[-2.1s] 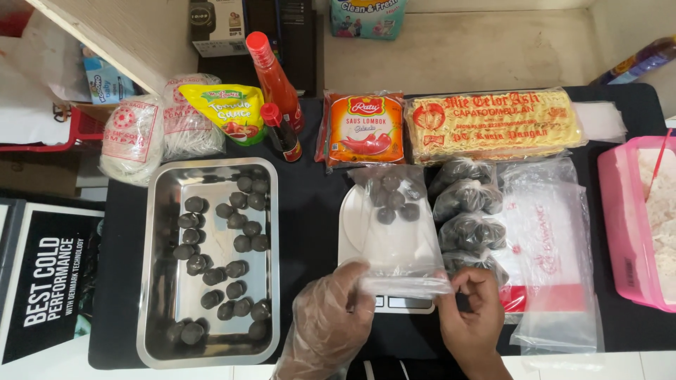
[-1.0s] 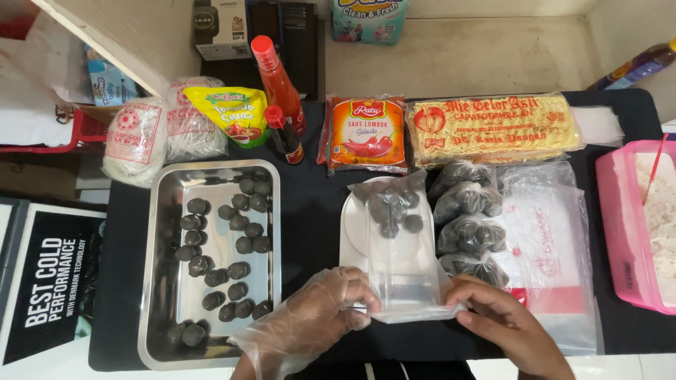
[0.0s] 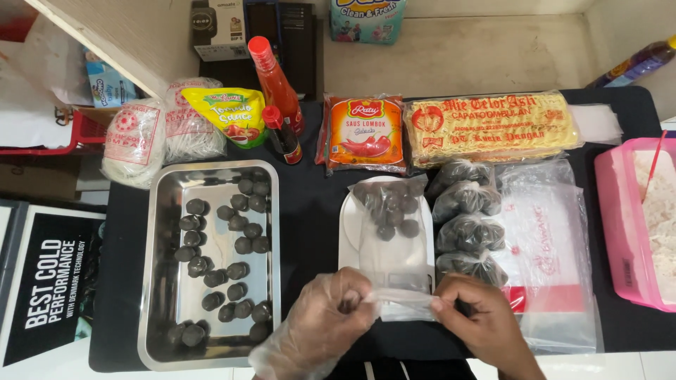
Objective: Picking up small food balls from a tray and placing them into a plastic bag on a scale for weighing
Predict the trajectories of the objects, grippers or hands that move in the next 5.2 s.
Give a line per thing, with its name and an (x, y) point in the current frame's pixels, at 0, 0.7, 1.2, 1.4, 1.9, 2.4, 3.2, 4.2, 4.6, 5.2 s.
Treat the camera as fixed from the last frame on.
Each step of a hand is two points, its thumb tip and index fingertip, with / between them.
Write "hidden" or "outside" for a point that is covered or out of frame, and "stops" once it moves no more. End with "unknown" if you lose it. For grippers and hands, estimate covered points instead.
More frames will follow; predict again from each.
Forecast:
clear plastic bag of dark food balls: (395, 241) (395, 241) (397, 244) (399, 245) (400, 251) (400, 254) (403, 249) (425, 323) (417, 319) (429, 325)
left hand: (374, 304)/(369, 305) (377, 299)/(354, 313) (358, 317)/(362, 312) (373, 319)/(365, 313) (374, 336)/(369, 337) (377, 359)/(366, 346) (368, 325)/(347, 323) (403, 289)/(388, 292) (348, 245)/(358, 250) (414, 309)/(401, 251)
right hand: (434, 299)/(451, 317) (446, 303)/(457, 308) (446, 296)/(458, 318) (452, 302)/(465, 308) (443, 320)/(453, 319) (453, 330)/(460, 325) (462, 304)/(470, 312) (403, 340)/(404, 325) (404, 326)/(415, 335) (419, 331)/(436, 344)

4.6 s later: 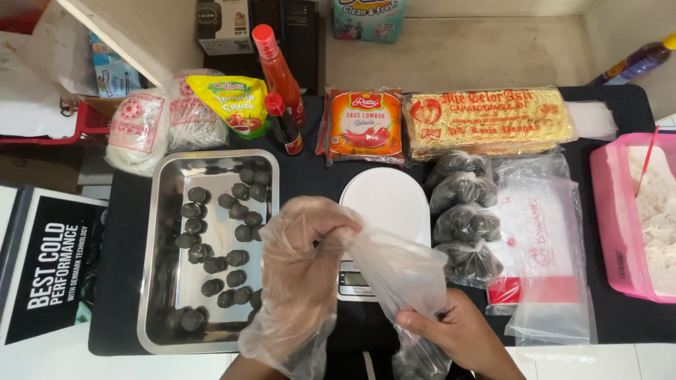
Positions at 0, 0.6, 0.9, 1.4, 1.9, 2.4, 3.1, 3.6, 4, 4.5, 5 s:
clear plastic bag of dark food balls: (414, 304) (425, 311) (424, 310) (419, 311) (413, 328) (428, 319) (415, 316) (435, 270) (410, 264) (425, 231) (427, 227)
left hand: (347, 225)/(357, 232) (411, 291)/(399, 236) (390, 262)/(387, 268) (366, 248)/(379, 216) (369, 291)/(390, 245) (338, 246)/(343, 230) (358, 297)/(365, 259) (335, 280)/(344, 221) (384, 246)/(390, 210) (414, 306)/(416, 263) (405, 290)/(407, 243)
right hand: (402, 316)/(412, 325) (416, 320)/(433, 333) (411, 318)/(418, 329) (409, 321)/(419, 331) (421, 351)/(448, 349) (435, 348)/(460, 356) (430, 344)/(462, 343) (429, 299)/(443, 318) (406, 273)/(395, 291) (442, 231)/(404, 226) (417, 247)/(408, 212)

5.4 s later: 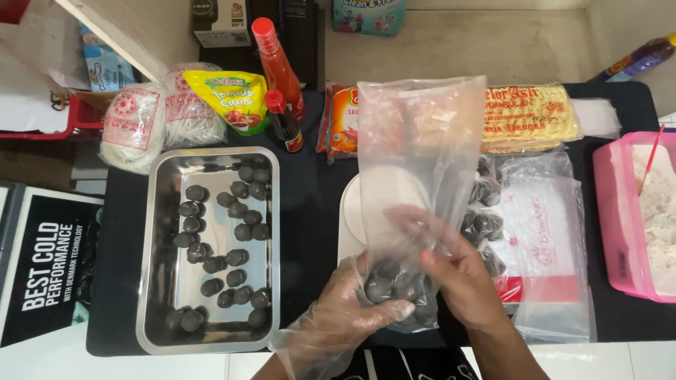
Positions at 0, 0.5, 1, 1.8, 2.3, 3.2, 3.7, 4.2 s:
clear plastic bag of dark food balls: (412, 222) (436, 225) (424, 226) (427, 223) (421, 230) (422, 239) (413, 242) (435, 237)
left hand: (411, 304)/(412, 258) (382, 296)/(362, 246) (400, 282)/(382, 254) (386, 285)/(386, 277) (391, 294)/(400, 264) (370, 288)/(372, 276) (399, 269)/(382, 260) (368, 282)/(364, 255)
right hand: (419, 255)/(404, 214) (443, 219)/(419, 211) (427, 232)/(398, 220) (430, 223)/(413, 226) (423, 245)/(409, 245) (447, 247)/(411, 229) (441, 245)/(402, 220) (449, 243)/(420, 218)

